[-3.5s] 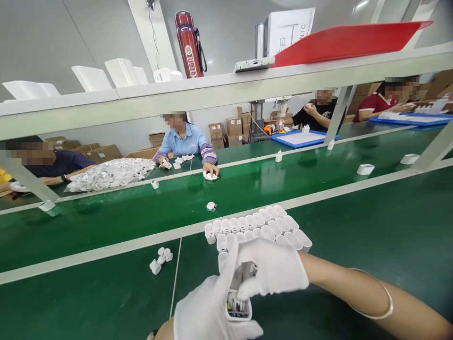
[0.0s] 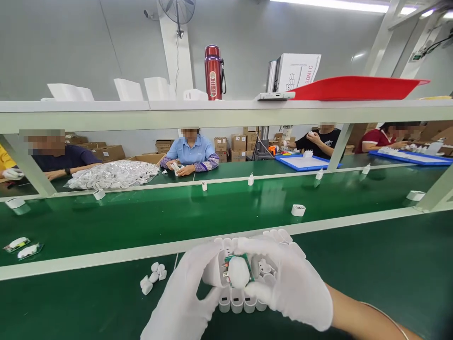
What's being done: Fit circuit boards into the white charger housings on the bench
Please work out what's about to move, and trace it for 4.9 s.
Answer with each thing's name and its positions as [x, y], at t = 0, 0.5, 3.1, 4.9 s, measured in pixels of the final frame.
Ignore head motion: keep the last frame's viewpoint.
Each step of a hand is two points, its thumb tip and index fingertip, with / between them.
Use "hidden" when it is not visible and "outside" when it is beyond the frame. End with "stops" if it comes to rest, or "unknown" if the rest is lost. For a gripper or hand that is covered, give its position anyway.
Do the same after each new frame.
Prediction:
white charger housing: [213, 270] [221, 275] [238, 333] [296, 218]
circuit board with white pad: [238, 271] [245, 270] [237, 330] hidden
left hand: [210, 279]/[221, 248] [213, 282]/[221, 250] [237, 335]/[237, 313] [231, 267]/[225, 259]
right hand: [249, 286]/[237, 250] [252, 288]/[254, 296] [248, 311]/[253, 331] [286, 250]/[276, 236]

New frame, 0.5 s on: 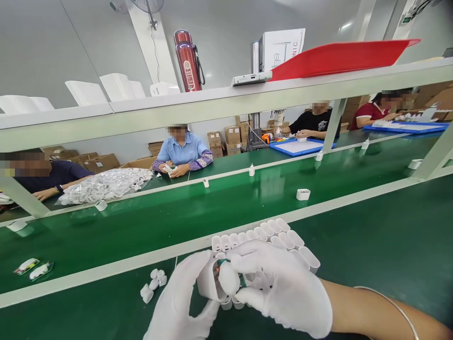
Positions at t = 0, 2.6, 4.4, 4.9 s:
white charger housing: [210, 281] [236, 335] [284, 212] [284, 212]
white charger housing: [222, 299] [222, 299] [222, 299] [202, 307]
white charger housing: [221, 264] [221, 264] [221, 264] [203, 273]
white charger housing: [217, 244] [217, 244] [217, 244] [202, 251]
circuit board with white pad: [229, 278] [235, 332] hidden hidden
batch of white charger housings: [265, 243] [265, 243] [260, 267] [243, 271]
left hand: [206, 287]/[210, 254] [237, 335]/[237, 311] [228, 266]/[222, 258] unknown
right hand: [243, 291]/[243, 302] [244, 313]/[250, 333] [283, 240]/[273, 227] unknown

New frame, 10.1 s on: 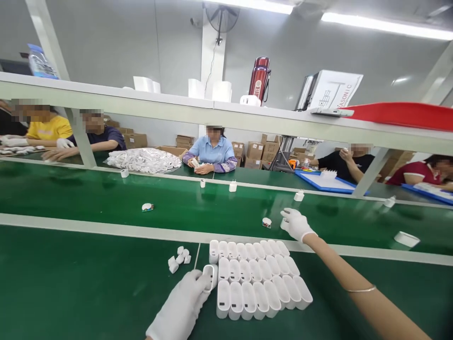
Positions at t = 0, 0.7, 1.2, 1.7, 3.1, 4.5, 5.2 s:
white charger housing: [291, 263] [380, 230] stops
white charger housing: [210, 277] [197, 303] [194, 330] [198, 332] outside [262, 222] [274, 224]
white charger housing: [214, 250] [214, 250] [214, 250] [214, 250] [214, 250] hidden [201, 282]
circuit board with white pad: [267, 222] [268, 217] [212, 326] [211, 337] outside hidden hidden
circuit board with white pad: [147, 207] [147, 207] [147, 207] [147, 207] [147, 207] [147, 207] [195, 232]
small flat metal tool: hidden hidden hidden [238, 318] [231, 331] hidden hidden
left hand: [208, 285]/[214, 281] [201, 298]/[204, 283] [194, 315]/[198, 274] [201, 320]/[197, 283] outside/[218, 323] unknown
right hand: [274, 219]/[275, 215] [262, 215]/[261, 211] outside/[217, 310] outside outside [246, 208]/[244, 205] unknown

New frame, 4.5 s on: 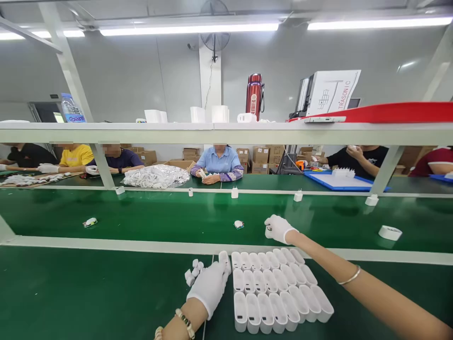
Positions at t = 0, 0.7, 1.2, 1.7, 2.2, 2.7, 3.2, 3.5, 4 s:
white charger housing: [270, 231] [384, 231] stops
white charger housing: hidden [217, 295] [222, 309] [227, 321] [230, 319] [236, 335] outside outside outside
circuit board with white pad: [239, 224] [241, 243] [244, 261] [242, 322] [241, 329] outside outside outside outside
small flat metal tool: hidden hidden hidden hidden [259, 309] [251, 309] outside [260, 336] hidden

